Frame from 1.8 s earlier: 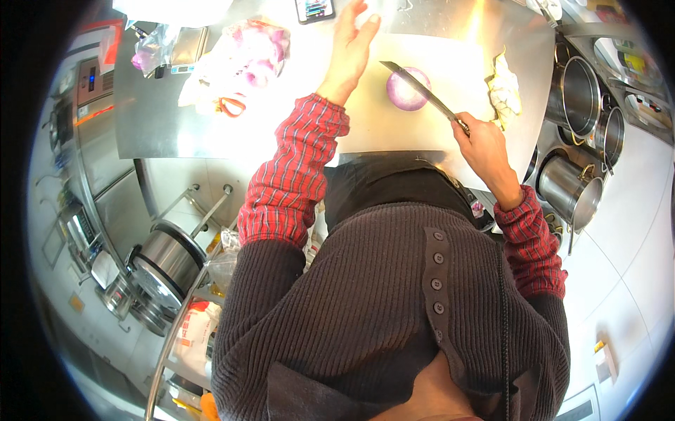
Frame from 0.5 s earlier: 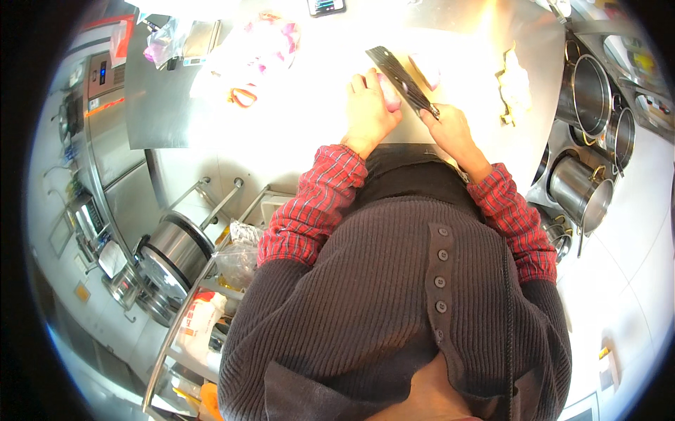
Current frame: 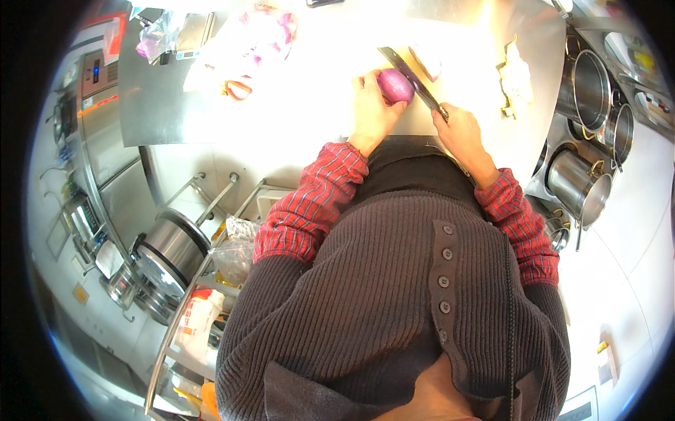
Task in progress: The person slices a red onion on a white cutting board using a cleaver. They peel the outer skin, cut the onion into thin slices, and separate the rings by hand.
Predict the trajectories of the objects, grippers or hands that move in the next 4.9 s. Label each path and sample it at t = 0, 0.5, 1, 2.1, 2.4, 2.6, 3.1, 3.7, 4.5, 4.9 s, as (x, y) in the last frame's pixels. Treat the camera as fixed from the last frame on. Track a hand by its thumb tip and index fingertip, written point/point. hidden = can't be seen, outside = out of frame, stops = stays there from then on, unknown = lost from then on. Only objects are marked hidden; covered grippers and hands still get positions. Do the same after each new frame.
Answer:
black cleaver: (412, 81) (418, 90) (422, 96) (425, 105) (418, 103) (407, 92) (427, 76) (420, 73) (409, 66) (411, 82)
red onion: (395, 86) (404, 92) (404, 92) (404, 92) (404, 92) (404, 92) (409, 94) (401, 82) stops
left hand: (403, 102)/(378, 72) (358, 57)/(343, 43) (386, 13)/(388, 8) (430, 42)/(417, 26) (420, 41)/(413, 28) (362, 28)/(362, 16) (394, 100)/(413, 75) (408, 100)/(386, 67) (402, 99)/(388, 74) (398, 100)/(385, 80)
right hand: (434, 111)/(439, 116) (451, 125)/(455, 127) (447, 129)/(452, 134) (439, 125)/(445, 128) (434, 120)/(438, 123) (435, 117)/(438, 120) (451, 109)/(458, 118) (442, 105)/(445, 110) (431, 96)/(438, 102) (437, 113)/(444, 118)

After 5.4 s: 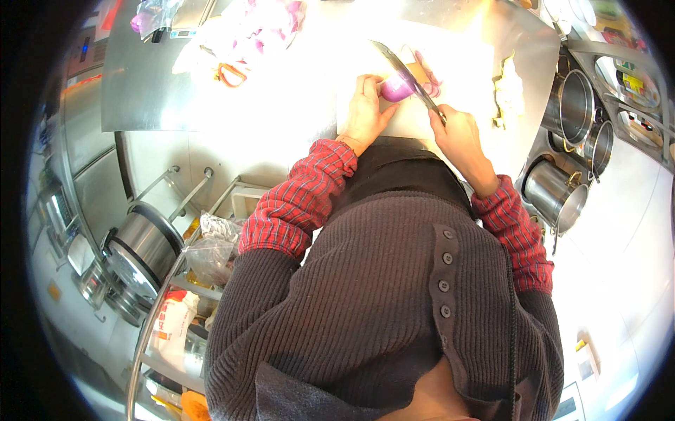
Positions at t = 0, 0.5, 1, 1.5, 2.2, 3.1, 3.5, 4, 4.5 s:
black cleaver: (407, 78) (396, 80) (405, 79) (406, 89) (393, 58) (467, 108) (386, 99) (416, 81) (414, 85)
red onion: (397, 87) (399, 86) (398, 86) (395, 87) (402, 84) (451, 78) stops
red onion half: (427, 65) (427, 65) (427, 65) (427, 65) (427, 65) (414, 34) (322, 28) (386, 87) (393, 92)
left hand: (394, 103)/(383, 82) (396, 98)/(384, 79) (388, 99)/(383, 74) (387, 100)/(375, 79) (387, 100)/(376, 80) (416, 22)/(415, 21) (288, 18)/(326, 13) (391, 100)/(385, 67) (394, 108)/(385, 74)
right hand: (430, 112)/(434, 115) (414, 107)/(421, 111) (422, 112)/(426, 121) (427, 123)/(432, 133) (403, 89)/(407, 100) (467, 148)/(467, 162) (417, 123)/(421, 127) (438, 113)/(442, 120) (434, 120)/(437, 127)

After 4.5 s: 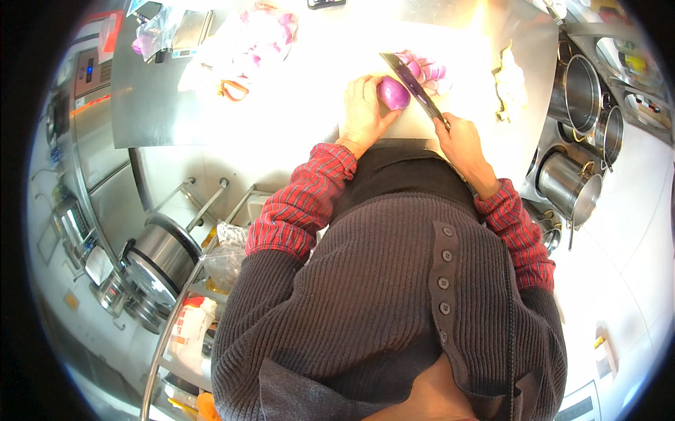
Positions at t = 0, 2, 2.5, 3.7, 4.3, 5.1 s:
black cleaver: (412, 85) (416, 87) (408, 79) (401, 85) (400, 86) (400, 104)
left hand: (396, 110)/(382, 77) (380, 97)/(396, 80) (395, 108)/(375, 82) (388, 110)/(374, 95) (388, 110)/(374, 93) (382, 110)/(372, 100)
right hand: (435, 119)/(439, 126) (441, 121)/(447, 130) (434, 112)/(441, 119) (427, 111)/(431, 109) (425, 116)/(418, 96) (431, 131)/(434, 130)

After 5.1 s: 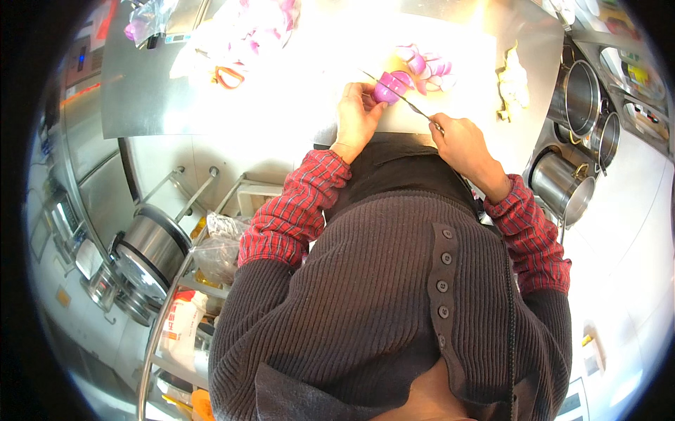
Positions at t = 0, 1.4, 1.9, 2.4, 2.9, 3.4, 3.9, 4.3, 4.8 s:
black cleaver: (402, 98) (415, 83) (427, 84) (394, 68) (412, 63) (403, 76) (408, 84) (410, 70) (468, 62)
red onion half: (391, 87) (392, 88) (387, 83) (380, 75) (392, 72) stops
left hand: (382, 103)/(372, 92) (380, 104)/(384, 75) (382, 96)/(394, 60) (379, 96)/(360, 57) (376, 80)/(351, 44) outside (405, 18)/outside (380, 1)/outside (375, 68)/(370, 46)
right hand: (432, 127)/(435, 126) (439, 120)/(440, 122) (444, 122)/(448, 128) (415, 99)/(418, 97) (436, 101)/(440, 107) (429, 109)/(436, 115) (428, 111)/(434, 116) (423, 98)/(425, 100) (469, 102)/(469, 115)

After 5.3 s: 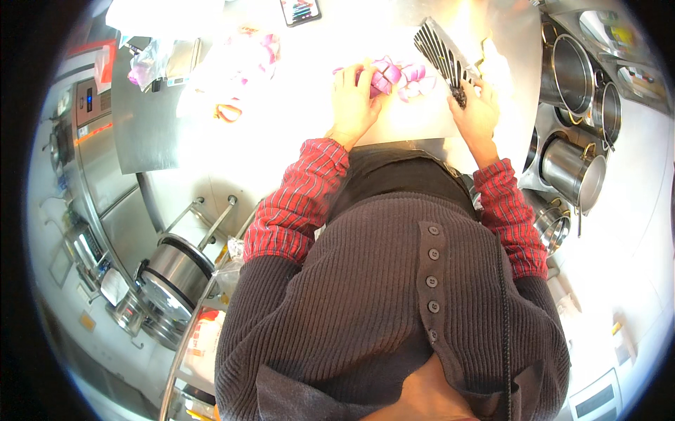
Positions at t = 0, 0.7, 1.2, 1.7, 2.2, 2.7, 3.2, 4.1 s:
red onion: (394, 79) (394, 79) (394, 79) (363, 80) (384, 82) (390, 83) (391, 79) (398, 79)
left hand: (375, 95)/(374, 69) (408, 109)/(409, 109) (376, 99)/(376, 87) (365, 99)/(355, 76) (383, 89)/(376, 72) (378, 90)/(373, 64) (375, 87)/(376, 65) (408, 96)/(409, 77)
right hand: (458, 94)/(465, 79) (414, 115)/(414, 113) (421, 97)/(421, 85) (385, 90)/(385, 58) (426, 70)/(414, 55) (428, 70)/(417, 61) (432, 82)/(423, 58) (427, 76)/(420, 68)

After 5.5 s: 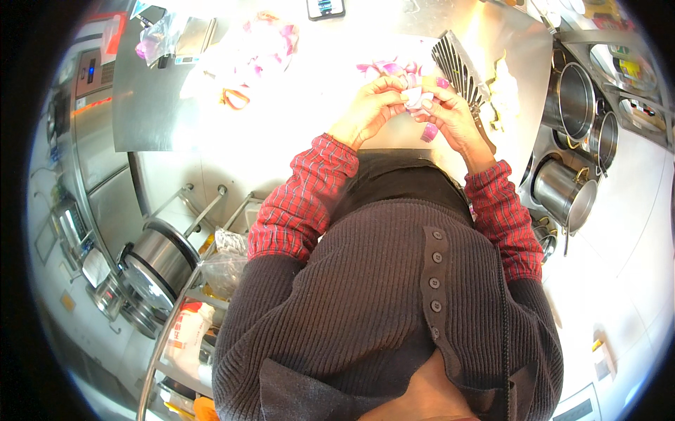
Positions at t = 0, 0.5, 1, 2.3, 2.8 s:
left hand: (401, 93)/(401, 86) (402, 98)/(402, 88) (404, 106)/(407, 99) (242, 89)/(227, 71) (230, 61)/(196, 58)
right hand: (424, 101)/(415, 87) (423, 95)/(417, 87) (416, 105)/(413, 98) (440, 97)/(441, 89) (407, 103)/(411, 73)

